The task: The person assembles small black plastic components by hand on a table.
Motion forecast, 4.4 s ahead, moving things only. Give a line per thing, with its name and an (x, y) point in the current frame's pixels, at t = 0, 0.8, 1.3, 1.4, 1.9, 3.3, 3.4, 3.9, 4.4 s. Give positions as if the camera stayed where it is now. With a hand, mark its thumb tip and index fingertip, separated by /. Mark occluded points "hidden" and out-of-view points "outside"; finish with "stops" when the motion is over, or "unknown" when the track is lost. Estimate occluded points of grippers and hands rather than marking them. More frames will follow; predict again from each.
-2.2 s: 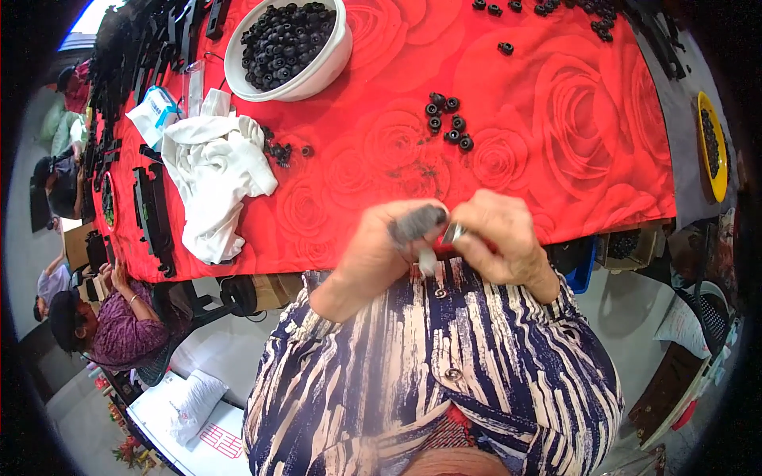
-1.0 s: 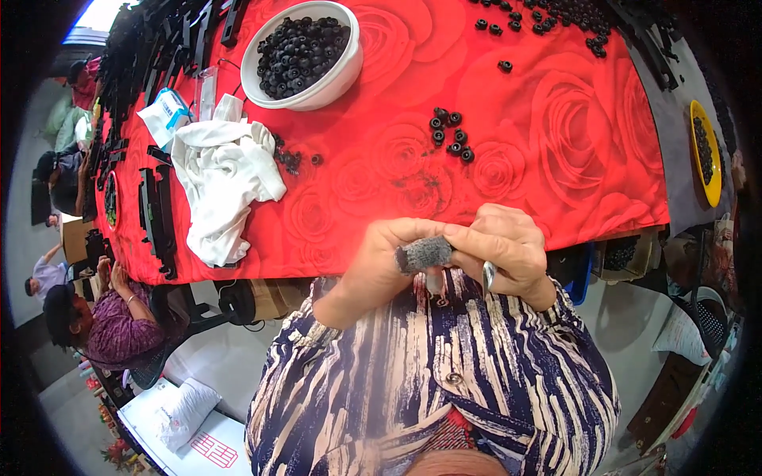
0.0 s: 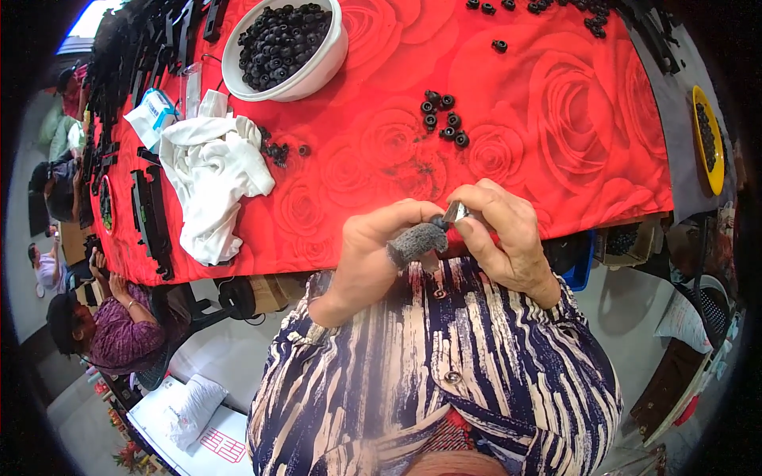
small metal trimming blade: (456, 212) (454, 208) (441, 259) (470, 225) (482, 255) (462, 210) (461, 207) (472, 210) (467, 210)
small black plastic wheel: (439, 224) (438, 221) (427, 210) (432, 218) (445, 224) hidden hidden hidden hidden
small black plastic wheel: (430, 120) (430, 120) (430, 120) (430, 120) (430, 120) (432, 122) (431, 120) (420, 136) (436, 194)
left hand: (431, 235)/(442, 216) (431, 230)/(441, 213) (418, 219)/(429, 207) (418, 220)/(430, 209) (442, 233)/(454, 221) (427, 127)/(417, 112) (425, 127)/(420, 113) (417, 143)/(415, 133) (418, 186)/(438, 183)
right hand: (458, 223)/(457, 200) (458, 217)/(455, 196) (453, 255)/(449, 238) (460, 248)/(457, 221) (446, 235)/(451, 222) (450, 206)/(459, 196) (450, 205)/(459, 194) (454, 202)/(460, 191) (438, 211)/(436, 184)

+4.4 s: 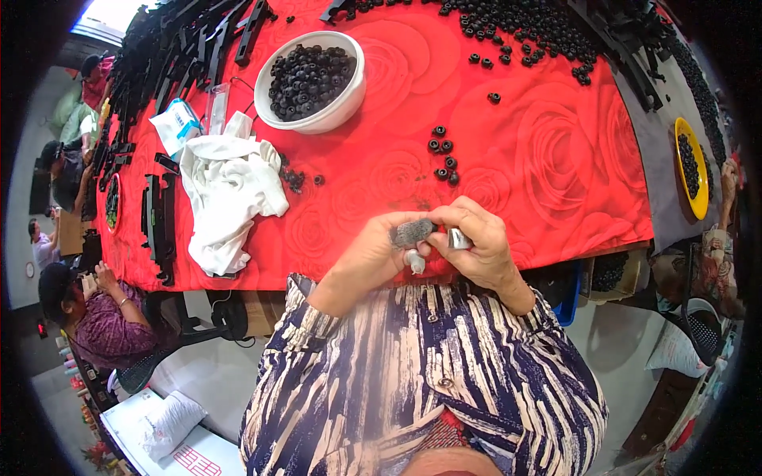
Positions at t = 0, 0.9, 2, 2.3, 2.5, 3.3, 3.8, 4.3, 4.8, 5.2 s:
small metal trimming blade: (458, 239) (465, 264) (478, 265) (461, 244) (454, 241) (451, 241) (449, 243) (453, 242) (445, 239) (446, 243)
small black plastic wheel: (432, 225) (434, 238) (437, 250) stops
left hand: (417, 219)/(433, 218) (427, 255)/(438, 234) (429, 261)/(439, 244) (431, 262)/(440, 244) (431, 264)/(440, 245) (430, 262)/(439, 244) (427, 262)/(437, 245) (424, 259)/(435, 246) stops
right hand: (433, 240)/(432, 216) (434, 249)/(434, 225) (449, 269)/(456, 238) (464, 257)/(457, 229) (458, 251)/(454, 227) (456, 250)/(452, 231) (453, 251)/(450, 232) (454, 254)/(452, 237) (450, 249)/(448, 231) (449, 250)/(447, 235)

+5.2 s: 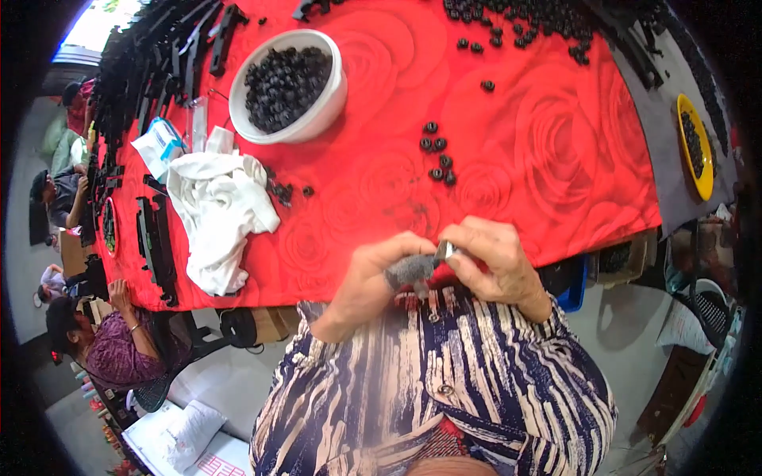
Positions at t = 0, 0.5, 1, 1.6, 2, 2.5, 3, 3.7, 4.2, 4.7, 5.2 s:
small metal trimming blade: (445, 251) (464, 247) (461, 293) (442, 252) (449, 246) (460, 255) (461, 251) (470, 252) (479, 292) (466, 286) (471, 310)
small black plastic wheel: (433, 259) (425, 241) (432, 258) (431, 263) (437, 256) (454, 261) (428, 228) (441, 243) (450, 289) (434, 267) (429, 259)
left hand: (421, 265)/(435, 255) (413, 243)/(425, 230) (420, 263)/(435, 250) (412, 266)/(429, 252) (422, 262)/(434, 251) (439, 263)/(453, 252) (424, 238)/(434, 224) (424, 251)/(427, 233) (441, 290)/(454, 287) (425, 273)/(440, 265) (414, 266)/(433, 251)
right hand: (449, 258)/(446, 242) (458, 268)/(450, 243) (436, 269)/(435, 251) (446, 259)/(440, 240) (449, 252)/(441, 237) (463, 259)/(452, 247) (452, 256)/(448, 234) (439, 253)/(440, 238) (452, 311)/(444, 287) (428, 281)/(424, 258) (436, 288)/(442, 265)

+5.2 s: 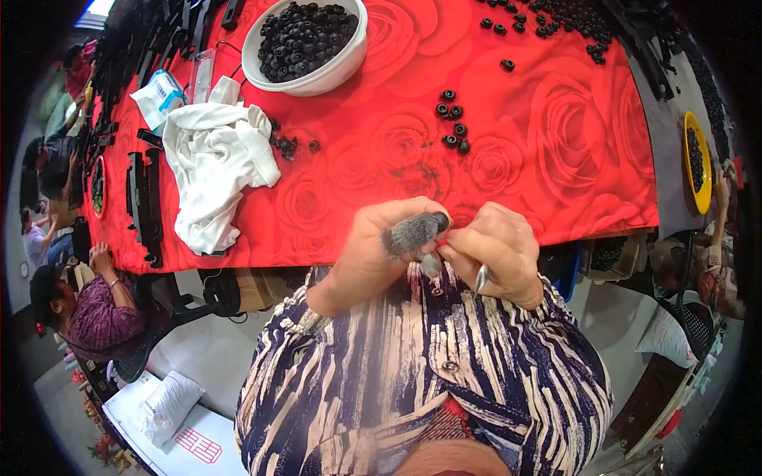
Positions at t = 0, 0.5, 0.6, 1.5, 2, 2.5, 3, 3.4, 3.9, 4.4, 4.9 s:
small metal trimming blade: (481, 278) (459, 212) (459, 212) (461, 215) (457, 224) (454, 228) (479, 221) (465, 206) (455, 214) (472, 213) (481, 245)
small black plastic wheel: (441, 221) (444, 225) (444, 225) (448, 226) (446, 231) (441, 219) (379, 162) hidden hidden hidden hidden
small black plastic wheel: (450, 140) (450, 140) (450, 140) (450, 140) (450, 140) (450, 140) (450, 140) (450, 140) (453, 142) (450, 203) (451, 233)
left hand: (425, 227)/(445, 214) (426, 228)/(446, 216) (427, 227)/(446, 215) (429, 227)/(447, 217) (431, 234)/(449, 228) (427, 222)/(443, 219) (367, 160)/(378, 149) (293, 63)/(297, 43) (440, 149)/(445, 132) (430, 203)/(443, 206) (436, 232)/(447, 233)
right hand: (444, 254)/(456, 227) (460, 221)/(458, 199) (460, 223)/(458, 199) (462, 225)/(461, 203) (460, 233)/(457, 211) (443, 230)/(445, 198) (454, 210)/(466, 206) (446, 204)/(454, 195) (444, 205)/(454, 196) (447, 213)/(445, 189) (448, 244)/(450, 221)

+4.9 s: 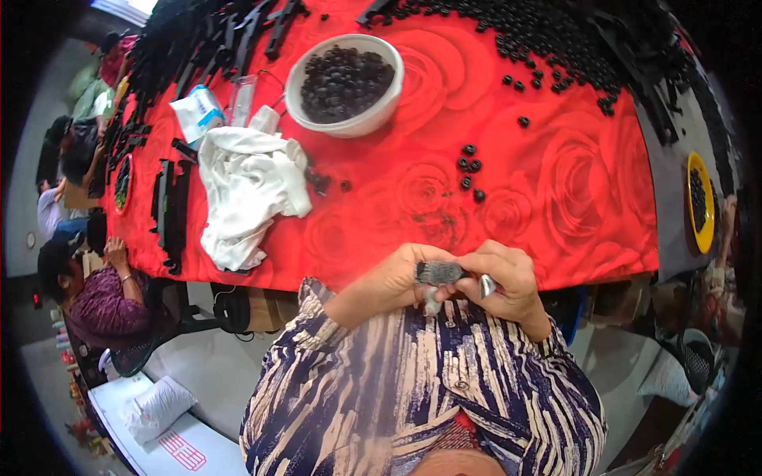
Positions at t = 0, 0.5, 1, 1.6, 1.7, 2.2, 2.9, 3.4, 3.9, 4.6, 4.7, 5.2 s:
small metal trimming blade: (487, 286) (482, 305) (486, 309) (478, 251) (473, 251) (468, 250) (466, 254) (464, 256) (465, 258) (462, 241) (462, 242) (460, 254)
small black plastic wheel: (462, 273) (462, 270) (462, 270) (445, 247) (449, 251) (452, 256) (455, 259) (454, 261) (456, 261) (453, 245) stops
left hand: (449, 272)/(458, 274) (447, 269)/(465, 266) (449, 267)/(466, 266) (435, 257)/(448, 243) (436, 262)/(450, 247) (440, 270)/(453, 252) (442, 269)/(455, 254) (437, 266)/(452, 255) (439, 264)/(453, 256) (433, 248)/(448, 240) stops
right hand: (458, 283)/(461, 262) (455, 281)/(464, 257) (455, 284)/(467, 264) (479, 261)/(476, 237) (474, 260)/(473, 238) (469, 261)/(470, 242) (468, 263)/(469, 245) (465, 266)/(464, 248) (465, 266)/(465, 251) (466, 249)/(464, 233) (465, 251)/(463, 235) (462, 264)/(461, 247)

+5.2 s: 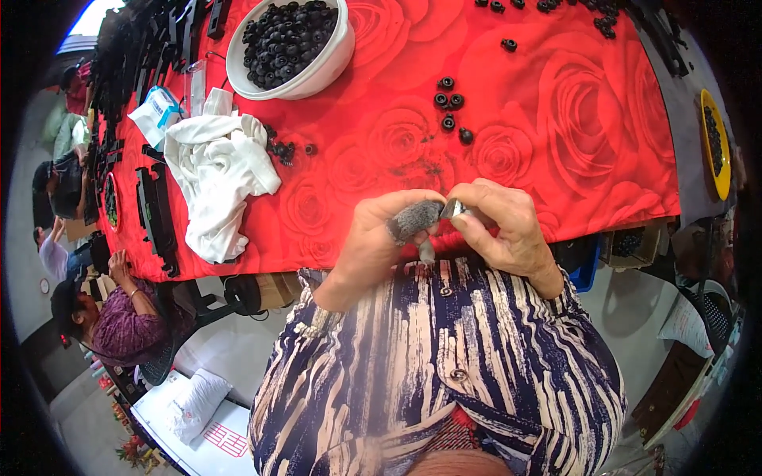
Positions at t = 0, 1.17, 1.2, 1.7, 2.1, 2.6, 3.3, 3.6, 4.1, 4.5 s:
small metal trimming blade: (454, 209) (461, 228) (460, 224) (482, 227) (475, 237) (461, 210) (455, 210) (455, 223) (454, 207) (455, 213)
left hand: (422, 211)/(439, 200) (430, 207)/(447, 217) (433, 209)/(448, 220) (433, 212)/(450, 213) (437, 222)/(447, 212) (428, 225)/(441, 205) (425, 230)/(439, 209) (424, 226)/(441, 210) (425, 227)/(442, 207) (424, 224)/(440, 204)

